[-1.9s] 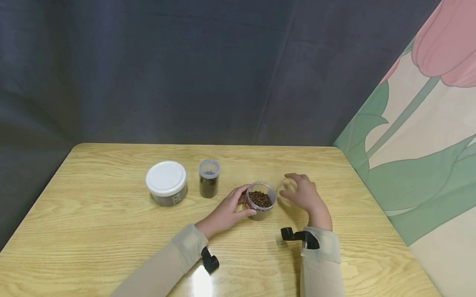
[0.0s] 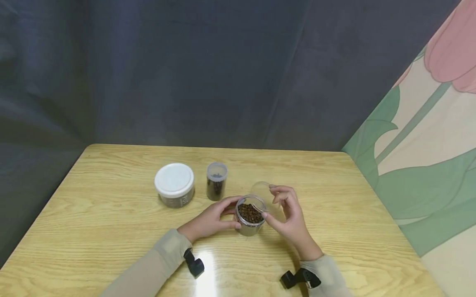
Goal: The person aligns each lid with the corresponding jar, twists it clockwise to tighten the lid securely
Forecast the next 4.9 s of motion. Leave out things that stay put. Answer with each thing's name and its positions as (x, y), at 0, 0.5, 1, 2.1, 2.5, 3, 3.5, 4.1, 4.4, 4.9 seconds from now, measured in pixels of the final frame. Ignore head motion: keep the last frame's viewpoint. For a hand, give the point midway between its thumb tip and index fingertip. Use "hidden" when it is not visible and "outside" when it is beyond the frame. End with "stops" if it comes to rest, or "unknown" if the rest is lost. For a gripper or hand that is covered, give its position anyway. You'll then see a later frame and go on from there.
clear round plastic lid: (264, 197) (254, 204) (253, 206) stops
right hand: (274, 209) (264, 216) (261, 218) (262, 208) stops

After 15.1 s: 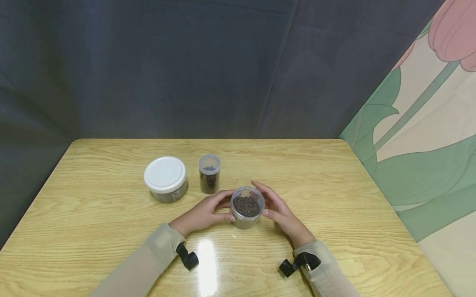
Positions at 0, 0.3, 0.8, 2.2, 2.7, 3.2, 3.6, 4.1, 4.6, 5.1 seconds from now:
wide clear jar of coffee beans: (246, 209) (246, 209) (246, 209) (246, 209) (246, 209) (246, 209) (246, 209) (247, 205) (248, 196) (247, 185)
clear round plastic lid: (248, 202) (248, 202) (248, 202) (247, 202) (247, 202) (247, 203) (248, 202) (248, 198) (249, 191) (248, 179)
right hand: (262, 196) (260, 198) (260, 199) (259, 200) (258, 199) (257, 201) (259, 200) (261, 200) (261, 194) (263, 184)

